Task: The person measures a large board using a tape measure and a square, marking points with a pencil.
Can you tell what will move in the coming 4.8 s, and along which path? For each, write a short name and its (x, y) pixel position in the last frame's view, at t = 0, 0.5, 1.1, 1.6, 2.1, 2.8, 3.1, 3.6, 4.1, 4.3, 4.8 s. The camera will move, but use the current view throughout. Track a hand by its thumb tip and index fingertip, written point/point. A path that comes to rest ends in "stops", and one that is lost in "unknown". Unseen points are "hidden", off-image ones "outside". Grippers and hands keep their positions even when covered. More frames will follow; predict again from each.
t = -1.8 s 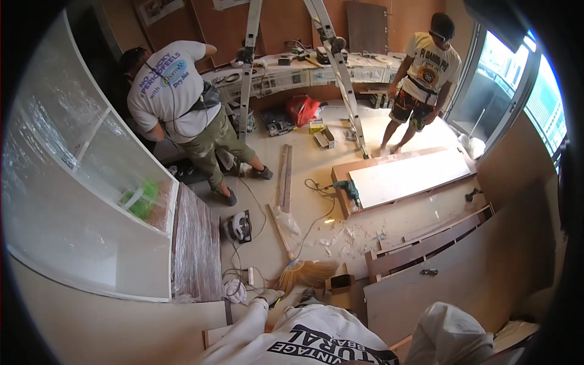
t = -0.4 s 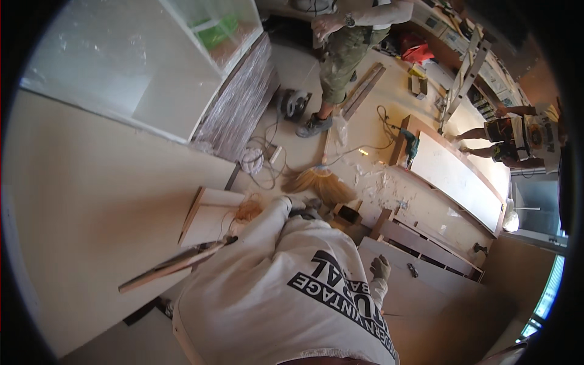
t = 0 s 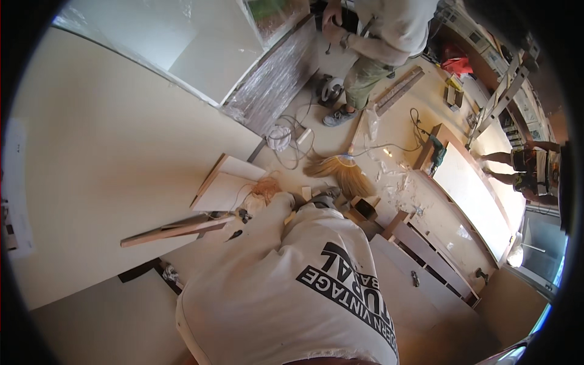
yellow and black tape measure: hidden hidden hidden hidden hidden hidden hidden (412, 147) (407, 137) (405, 133) (400, 124)
left hand: (302, 205)/(303, 204) (310, 200)/(311, 199) (313, 200)/(312, 200) (292, 189)/(291, 189) (310, 176)/(308, 174) (310, 171)/(305, 171) (337, 156)/(330, 157) (421, 148)/(414, 149) (403, 163)/(396, 162) (395, 158)/(390, 156) (406, 127)/(401, 125)
right hand: (364, 269)/(368, 265) (368, 262)/(372, 258) (353, 274)/(356, 272) (345, 269)/(347, 266) (339, 264)/(342, 263) (352, 251)/(354, 251) (376, 241)/(377, 239) (431, 242)/(430, 241) (433, 243)/(432, 240) (436, 238)/(434, 237) (445, 211)/(441, 213)

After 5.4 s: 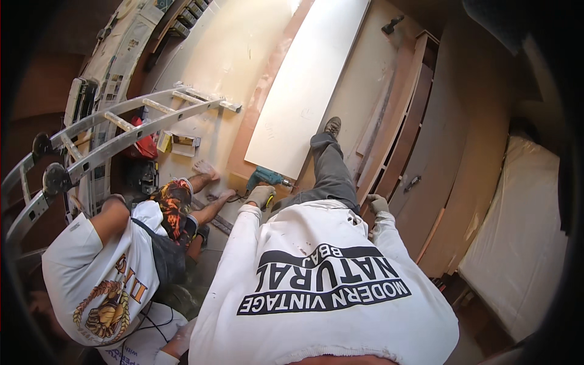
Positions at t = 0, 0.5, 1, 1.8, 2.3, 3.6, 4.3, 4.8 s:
yellow and black tape measure: (269, 200) (273, 95) hidden hidden (243, 81) (401, 103) (413, 120) (391, 168)
short yellow pencil: (252, 50) (252, 50) (252, 50) (248, 55) (289, 55) hidden hidden hidden
left hand: (274, 193)/(273, 196) (270, 81)/(277, 85) (251, 62)/(255, 62) (240, 68)/(237, 77) (249, 78)/(250, 83) (401, 108)/(398, 110) (406, 130)/(407, 123) (371, 184)/(371, 178)
right hand: (370, 204)/(368, 198) (407, 115)/(408, 122) (330, 64)/(329, 68) (247, 63)/(250, 65) (287, 64)/(287, 68) (252, 178)/(249, 172) (274, 157)/(273, 155) (234, 212)/(233, 208)

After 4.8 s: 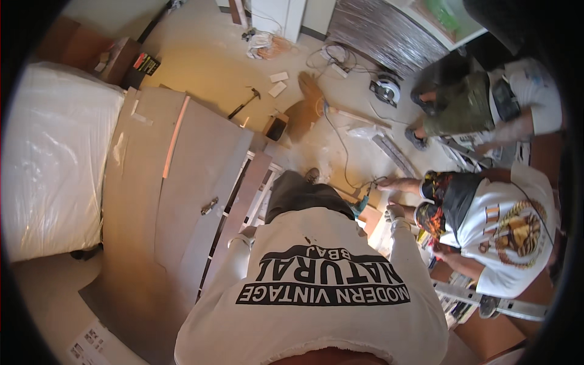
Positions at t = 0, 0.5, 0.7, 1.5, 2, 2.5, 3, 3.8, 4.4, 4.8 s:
yellow and black tape measure: (243, 243) (264, 201) (273, 186) hidden hidden (152, 76) (164, 121) (172, 174) stops
left hand: (260, 230)/(260, 232) (268, 192)/(270, 197) (273, 176)/(276, 182) (251, 96)/(253, 100) (157, 51)/(154, 68) (145, 71)/(151, 89) (163, 120)/(168, 121) (169, 173)/(177, 175) stops
right hand: (382, 205)/(383, 208) (349, 121)/(349, 125) (336, 65)/(339, 68) (258, 11)/(261, 10) (157, 38)/(161, 41) (153, 74)/(158, 75) (130, 114)/(134, 112) (144, 160)/(146, 158) (149, 164)/(150, 164) (152, 162)/(153, 165)

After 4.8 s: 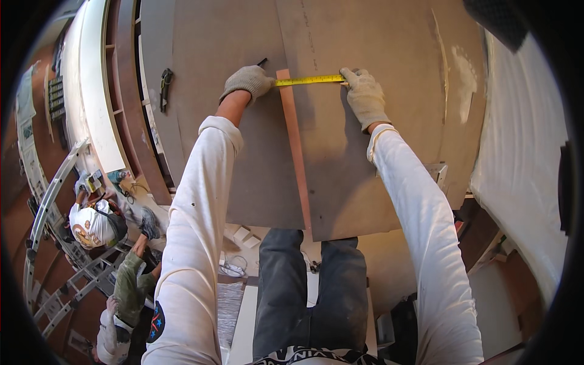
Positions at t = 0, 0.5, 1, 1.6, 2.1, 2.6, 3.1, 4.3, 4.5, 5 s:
yellow and black tape measure: (270, 83) (277, 79) (280, 78) stops
short yellow pencil: hidden hidden hidden (371, 77) (353, 64) (357, 76) hidden hidden hidden hidden
left hand: (276, 79)/(262, 81) (287, 75)/(269, 78) (288, 75)/(271, 79) (289, 71)/(273, 73) stops
right hand: (350, 82)/(346, 73) (350, 78)/(344, 68) (352, 76)/(345, 67) (371, 83)/(371, 73) (357, 69)/(358, 68) (364, 79)/(365, 77) (354, 77)/(342, 66) stops

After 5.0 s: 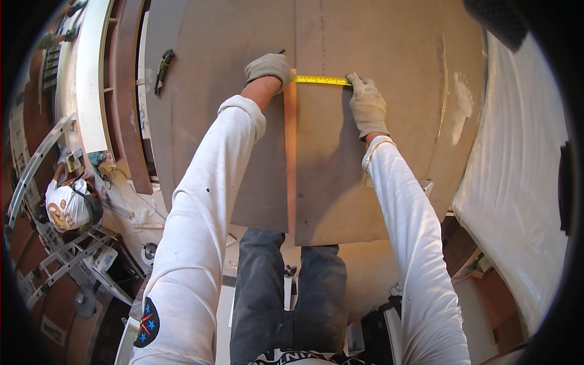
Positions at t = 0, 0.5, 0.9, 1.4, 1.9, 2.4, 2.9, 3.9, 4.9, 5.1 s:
yellow and black tape measure: (287, 78) (287, 78) (288, 77) (289, 77) (287, 77) (288, 77) (290, 77) (288, 76) (269, 222) (281, 222)
left hand: (297, 72)/(278, 68) (295, 75)/(277, 70) (296, 73)/(277, 68) (297, 72)/(277, 67) (295, 73)/(277, 69) (295, 73)/(276, 67) (297, 71)/(278, 68) (297, 72)/(278, 70) (275, 220)/(266, 221) (287, 222)/(277, 219)
right hand: (356, 86)/(351, 77) (357, 87)/(352, 79) (357, 85)/(351, 78) (357, 85)/(352, 77) (358, 87)/(352, 79) (359, 87)/(353, 79) (368, 88)/(360, 77) (363, 85)/(361, 84) (334, 293)/(334, 292) (334, 295)/(330, 297)

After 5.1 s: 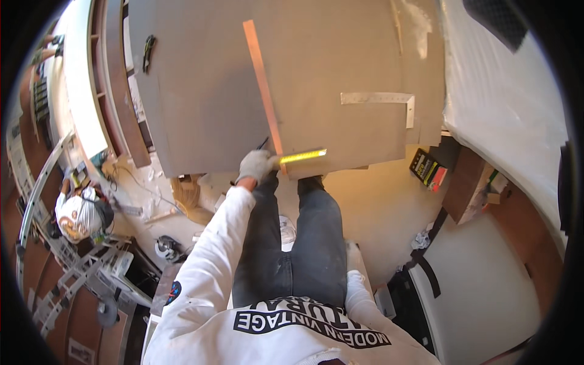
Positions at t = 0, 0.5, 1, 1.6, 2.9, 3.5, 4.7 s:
yellow and black tape measure: (273, 162) (277, 145) (279, 145) (279, 143) (278, 143) (274, 144) (278, 142)
left hand: (278, 159)/(269, 161) (283, 142)/(272, 143) (282, 141)/(273, 140) (279, 141)/(272, 137) stops
right hand: (346, 239)/(343, 244) (338, 183)/(339, 180) (314, 162)/(318, 157) (316, 156)/(320, 151) (317, 152)/(321, 147) (316, 152)/(319, 147) (319, 146)/(322, 142)

